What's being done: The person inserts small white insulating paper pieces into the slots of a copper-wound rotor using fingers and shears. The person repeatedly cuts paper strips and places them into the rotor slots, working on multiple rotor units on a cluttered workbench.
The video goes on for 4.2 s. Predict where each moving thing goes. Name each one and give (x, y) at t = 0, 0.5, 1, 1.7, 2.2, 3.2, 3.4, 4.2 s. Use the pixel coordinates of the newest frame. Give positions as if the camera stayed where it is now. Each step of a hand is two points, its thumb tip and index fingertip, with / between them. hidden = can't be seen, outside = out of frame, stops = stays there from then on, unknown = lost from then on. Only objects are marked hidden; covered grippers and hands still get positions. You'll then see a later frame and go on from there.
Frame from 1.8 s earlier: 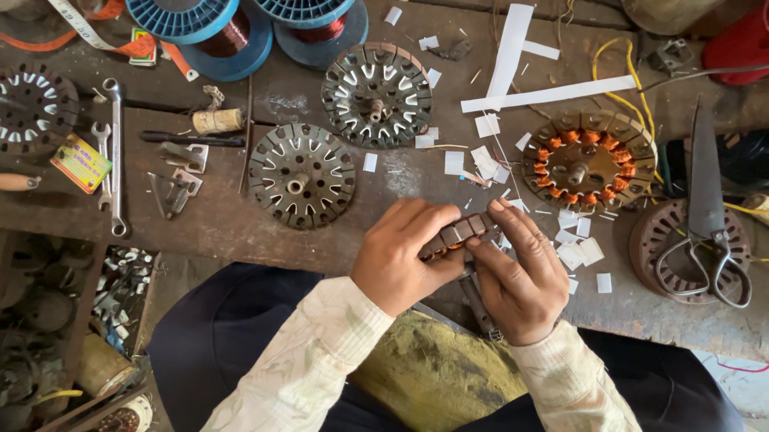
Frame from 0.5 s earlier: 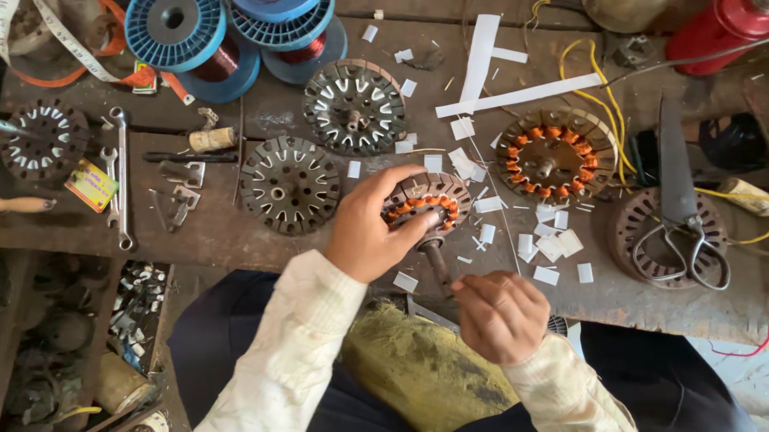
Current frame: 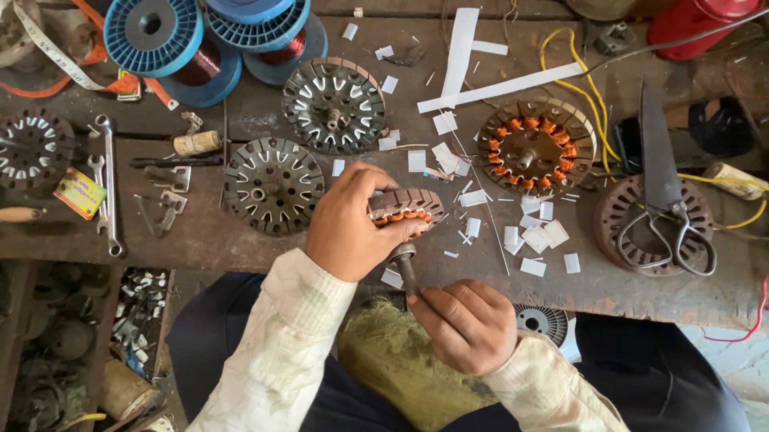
copper-wound rotor with shaft: (402, 210) (406, 214) (393, 214) (473, 260) (463, 247) (460, 275) (461, 265) (451, 246)
left hand: (422, 224)/(392, 190) (427, 225)/(397, 197) (397, 185)/(398, 174) (421, 222)/(440, 208) (433, 203)/(437, 211) (402, 254)/(425, 239) (391, 249)/(414, 235) (423, 263)/(416, 228)
right hand: (430, 314)/(416, 295) (425, 308)/(418, 298) (445, 284)/(432, 269) (565, 247)/(497, 226) (567, 231)/(492, 201) (559, 237)/(498, 225) (561, 222)/(499, 221) (536, 202)/(495, 215)

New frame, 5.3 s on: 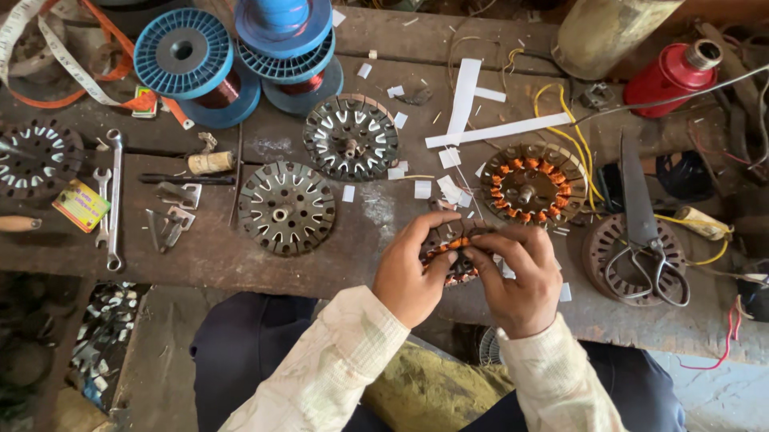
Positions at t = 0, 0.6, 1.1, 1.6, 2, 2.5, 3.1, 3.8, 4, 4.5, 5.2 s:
copper-wound rotor with shaft: (455, 253) (459, 253) (421, 259) (405, 251) (428, 254) (424, 280) (446, 271) (440, 272) (440, 272) (446, 277) (443, 282)
left hand: (452, 255)/(454, 216) (445, 252)/(448, 211) (407, 237)/(389, 231) (380, 229)/(371, 221) (393, 238)/(390, 232) (398, 262)/(404, 246) (426, 279)/(435, 271) (421, 277)/(422, 271) (415, 281)/(423, 276) (427, 271)/(427, 267) (427, 152)/(430, 126)
right hand: (471, 249)/(483, 238) (477, 249)/(472, 239) (433, 248)/(436, 240) (420, 251)/(419, 244) (445, 255)/(440, 241) (431, 276)/(430, 261) (468, 279)/(464, 272) (454, 279)/(449, 271) (455, 281)/(451, 274) (460, 283)/(463, 268) (624, 272)/(661, 235)

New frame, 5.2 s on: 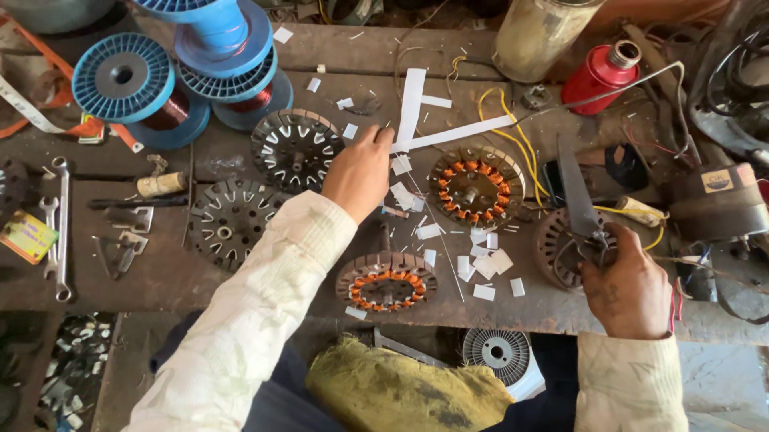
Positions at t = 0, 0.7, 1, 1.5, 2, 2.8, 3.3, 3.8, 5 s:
large metal shears: (584, 218) (562, 242) (488, 258) (478, 249) (476, 244) (475, 239) (563, 206) (582, 229) (596, 237)
long narrow white paper strip: (452, 133) (468, 119) (535, 29) (530, 145) (519, 142) (514, 126) (470, 140) stops
small white paper piece: hidden hidden hidden hidden hidden hidden (408, 141) (455, 166) (423, 327)
left hand: (384, 160)/(385, 135) (399, 141)/(398, 133) (403, 111)/(403, 91) (462, 163)/(463, 149) (457, 162)/(458, 149) (452, 160)/(453, 147) (416, 152)/(422, 123) (443, 168)/(443, 156) (401, 333)/(406, 320)
right hand: (581, 263)/(612, 225) (571, 271)/(555, 262) (507, 314)/(468, 268) (456, 310)/(455, 255) (454, 305)/(455, 251) (455, 298)/(453, 250) (535, 255)/(576, 213) (569, 265)/(604, 231) (440, 346)/(446, 337)

